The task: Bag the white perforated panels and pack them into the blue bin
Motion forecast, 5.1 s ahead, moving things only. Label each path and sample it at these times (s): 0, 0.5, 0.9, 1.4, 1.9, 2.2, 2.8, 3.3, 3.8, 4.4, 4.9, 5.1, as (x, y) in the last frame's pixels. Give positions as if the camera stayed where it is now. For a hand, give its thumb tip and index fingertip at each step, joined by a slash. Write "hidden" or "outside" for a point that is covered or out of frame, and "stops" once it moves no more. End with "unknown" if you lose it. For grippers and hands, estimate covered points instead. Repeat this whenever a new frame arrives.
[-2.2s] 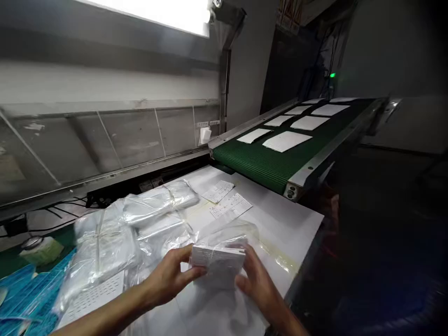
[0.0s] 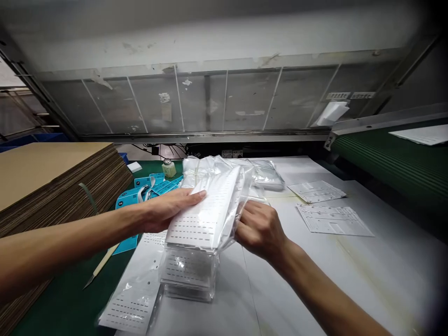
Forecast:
bagged white perforated panels: (206, 210) (188, 238) (182, 241) (196, 236) stops
white ribbed perforated panel: (423, 134) (423, 134) (423, 134) (423, 134) (423, 134) outside (357, 146) (270, 231) (278, 249) (270, 267) (270, 267) (298, 279)
white perforated panel: outside outside outside outside outside outside outside outside (267, 270) (268, 274) (270, 273) (298, 279)
left hand: (207, 192)/(213, 202) (186, 221)/(183, 214) (183, 228)/(176, 215) (174, 220)/(171, 213) unknown
right hand: (223, 220)/(235, 230) (208, 240)/(220, 220) (196, 247)/(212, 223) (231, 237)/(242, 220) outside outside outside outside (289, 300)/(279, 295) (288, 289)/(286, 280) (296, 290)/(293, 290) (325, 286)/(316, 280)

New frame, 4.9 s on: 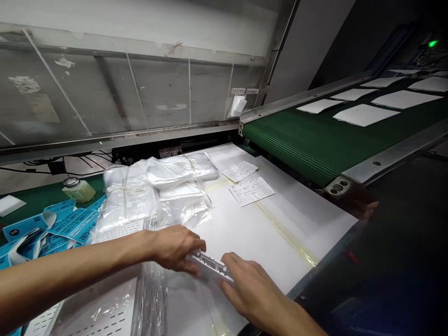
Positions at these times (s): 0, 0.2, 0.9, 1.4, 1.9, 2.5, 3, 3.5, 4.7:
white ribbed perforated panel: (210, 262) (232, 260) (254, 271) (252, 249) (233, 237) (221, 227) (208, 207) (218, 205) (196, 231)
white perforated panel: (209, 272) (232, 260) (259, 272) (262, 249) (245, 238) (228, 227) (216, 206) (223, 204) (201, 232)
clear plastic bag: (183, 203) (183, 203) (193, 203) (198, 209) (182, 216) (184, 218) (187, 219) (187, 210) (196, 195)
left hand: (200, 261)/(199, 250) (200, 213)/(196, 217) (197, 219)/(198, 220) (203, 210)/(200, 216) (190, 181)/(188, 186) (204, 202)/(201, 206) (207, 207)/(204, 212) (195, 197)/(194, 198) (201, 200)/(202, 207)
right hand: (230, 275)/(228, 277) (248, 260)/(243, 255) (270, 267)/(257, 260) (262, 248)/(251, 241) (239, 232)/(230, 227) (231, 227)/(241, 211) (209, 211)/(204, 213) (222, 211)/(217, 212) (206, 220)/(208, 206)

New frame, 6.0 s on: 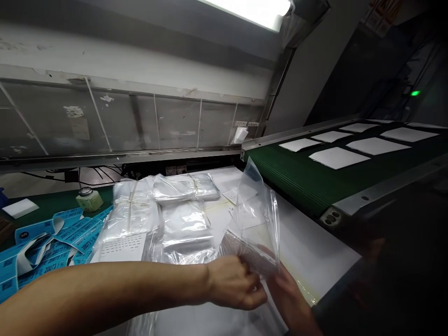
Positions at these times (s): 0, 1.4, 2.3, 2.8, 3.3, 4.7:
white ribbed perforated panel: hidden (261, 264) outside (261, 314) (237, 264) (237, 264)
white perforated panel: hidden (261, 264) outside (261, 314) (237, 264) (237, 264)
clear plastic bag: (253, 219) (263, 242) (252, 316) (263, 300) (236, 257) (236, 257)
white ribbed perforated panel: (299, 145) (299, 145) (299, 145) (299, 145) (299, 145) (311, 209)
white perforated panel: (339, 157) (339, 157) (339, 157) (339, 157) (339, 157) (384, 122)
left hand: (253, 289)/(252, 289) (248, 253)/(239, 233) outside/(253, 328) (207, 319)/(203, 287) (253, 310)/(253, 296) (257, 203)/(267, 208)

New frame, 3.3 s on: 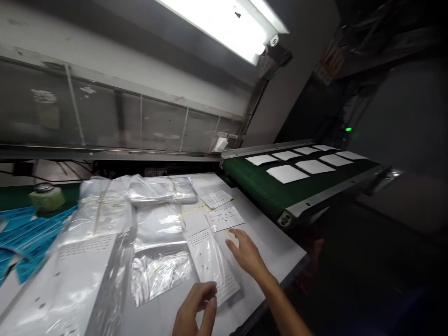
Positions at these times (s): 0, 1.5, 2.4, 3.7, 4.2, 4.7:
white ribbed perforated panel: (261, 160) (251, 212) (193, 302) (179, 319) (228, 334) outside
white perforated panel: (287, 174) (308, 149) (193, 319) (181, 335) (230, 334) outside
left hand: (217, 298)/(219, 288) (229, 205)/(238, 211) outside/(167, 304) outside/(166, 329) (184, 286)/(186, 268) (174, 270)/(177, 270)
right hand: (229, 239)/(228, 229) (337, 150)/(320, 154) (231, 279)/(224, 265) (204, 314)/(214, 285) (242, 323)/(250, 310) (240, 328)/(245, 315)

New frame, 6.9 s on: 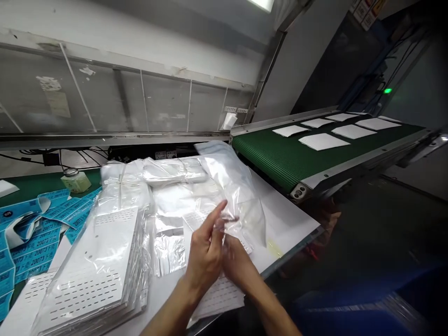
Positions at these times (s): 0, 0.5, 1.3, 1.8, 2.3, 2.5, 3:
white ribbed perforated panel: (218, 294) (236, 290) (274, 296) (222, 256) (224, 255) (225, 265) (226, 272)
white perforated panel: (218, 294) (236, 290) (276, 296) (222, 256) (224, 255) (225, 265) (226, 272)
clear plastic bag: (234, 196) (261, 212) (267, 209) (220, 214) (228, 234) (230, 247) (227, 267)
left hand: (222, 219)/(223, 200) (221, 210)/(225, 209) (239, 238)/(235, 228) (205, 255)/(201, 246) (205, 263)/(199, 238) (204, 272)/(206, 263) (206, 277)/(206, 276)
right hand: (215, 240)/(210, 230) (242, 268)/(237, 253) (294, 289)/(287, 258) (230, 263)/(231, 239) (231, 267)/(228, 253) (234, 279)/(232, 255) (225, 287)/(223, 270)

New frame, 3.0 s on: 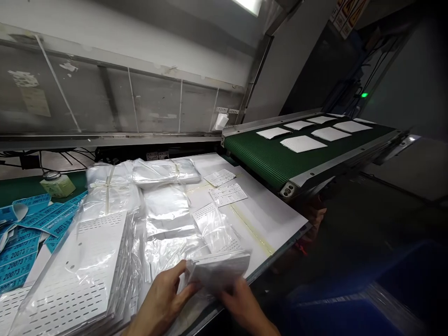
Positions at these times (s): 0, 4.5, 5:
white ribbed perforated panel: (273, 133) hidden (242, 118)
white perforated panel: (302, 143) hidden (252, 107)

